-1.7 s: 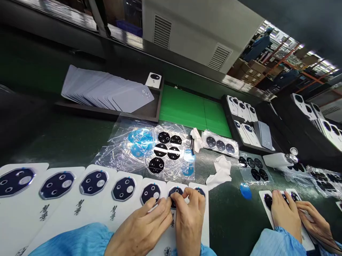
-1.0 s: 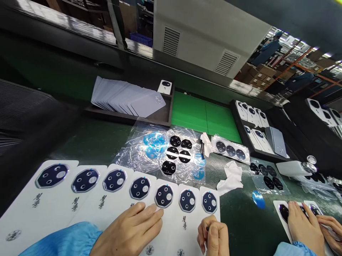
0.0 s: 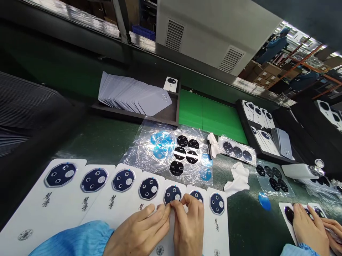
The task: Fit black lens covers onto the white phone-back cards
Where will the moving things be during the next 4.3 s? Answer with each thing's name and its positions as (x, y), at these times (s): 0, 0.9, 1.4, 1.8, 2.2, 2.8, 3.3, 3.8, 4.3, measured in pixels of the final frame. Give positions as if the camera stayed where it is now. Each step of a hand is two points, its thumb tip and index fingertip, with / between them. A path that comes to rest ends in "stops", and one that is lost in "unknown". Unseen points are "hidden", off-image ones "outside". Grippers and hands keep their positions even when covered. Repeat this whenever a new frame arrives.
small black piece: (189, 210) (175, 200) (183, 197) (184, 195) (185, 192) (186, 188) (163, 210) (152, 193) hidden
left hand: (163, 222)/(169, 215) (162, 222)/(169, 216) (156, 212)/(164, 208) (155, 211)/(166, 205) (158, 212)/(167, 204) (155, 211)/(166, 207) (124, 213)/(139, 206) (126, 214)/(141, 207) (132, 217)/(143, 205)
right hand: (180, 205)/(172, 202) (184, 199)/(175, 200) (188, 196)/(183, 202) (177, 195)/(168, 193) (177, 193)/(168, 194) (186, 191)/(182, 191) (170, 205)/(166, 207) (156, 193)/(151, 195) (154, 189)/(147, 193)

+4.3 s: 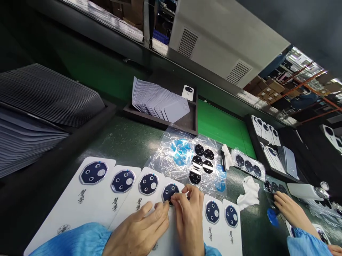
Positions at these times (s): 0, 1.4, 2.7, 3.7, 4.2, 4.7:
small black piece: hidden (181, 205) hidden (164, 202) (153, 190) hidden
left hand: (162, 223)/(168, 212) (155, 208)/(166, 204) (157, 212)/(164, 205) (129, 206)/(142, 204) (129, 205)/(145, 200) (133, 207)/(147, 200)
right hand: (180, 197)/(173, 200) (185, 202)/(181, 205) (321, 203)/(303, 202) (170, 206)/(164, 201) (156, 187)/(153, 190) (155, 186)/(146, 186)

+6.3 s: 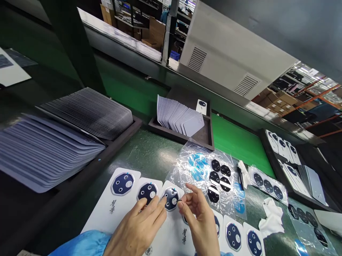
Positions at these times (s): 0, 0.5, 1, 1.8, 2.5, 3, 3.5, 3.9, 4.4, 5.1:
small black piece: (180, 201) hidden hidden (185, 204) (158, 210) (147, 200) (152, 198) (157, 196) (163, 194) (156, 193)
left hand: (157, 212)/(165, 208) (157, 212)/(166, 209) (160, 215)/(166, 210) (151, 219)/(158, 222) (127, 222)/(142, 215) (129, 219)/(145, 210) (131, 221)/(144, 212) (128, 222)/(143, 212) (125, 219)/(141, 214) (123, 210)/(140, 205)
right hand: (180, 199)/(180, 190) (173, 191)/(166, 196) (173, 191)/(168, 196) (188, 202)/(183, 205) (160, 209)/(157, 212) (152, 196)/(148, 202) (154, 190)/(147, 197) (153, 192)/(146, 199) (166, 191)/(160, 198) (155, 191)/(157, 176)

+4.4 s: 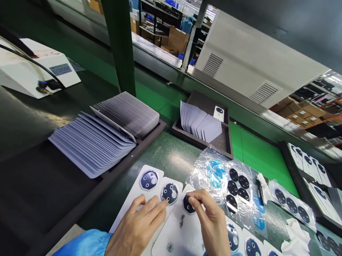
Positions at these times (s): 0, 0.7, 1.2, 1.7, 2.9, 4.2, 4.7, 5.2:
small black piece: (188, 197) (181, 195) (190, 191) (187, 196) hidden hidden hidden hidden
left hand: (159, 215)/(167, 213) (157, 206)/(165, 204) (157, 207)/(164, 206) (159, 207)/(163, 205) (156, 208)/(164, 204) (135, 201)/(146, 195) (135, 200)/(147, 193) (131, 198)/(146, 194)
right hand: (191, 195)/(185, 201) (181, 193)/(181, 179) (191, 192)/(191, 193) (189, 196)/(187, 199) (173, 184)/(167, 191) (153, 179)/(148, 183) (152, 177)/(147, 182) (153, 175)/(148, 182)

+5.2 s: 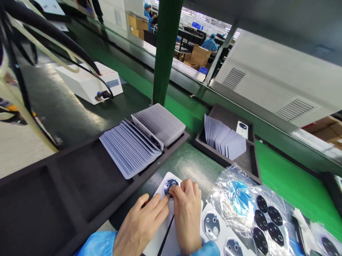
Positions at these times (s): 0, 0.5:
left hand: (159, 209)/(168, 207) (156, 199)/(167, 197)
right hand: (175, 188)/(171, 194) (189, 184)/(185, 189)

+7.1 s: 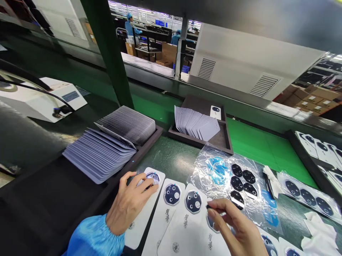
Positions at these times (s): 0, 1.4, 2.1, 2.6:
white phone-back card: (142, 206) (139, 209) outside outside
small black piece: (208, 206) (185, 159) stops
left hand: (152, 187)/(159, 188) (148, 192)/(145, 166) (183, 242)/(188, 194) (199, 251)/(207, 216)
right hand: (205, 205)/(203, 205) (160, 172)/(157, 175) (215, 253)/(199, 238) outside

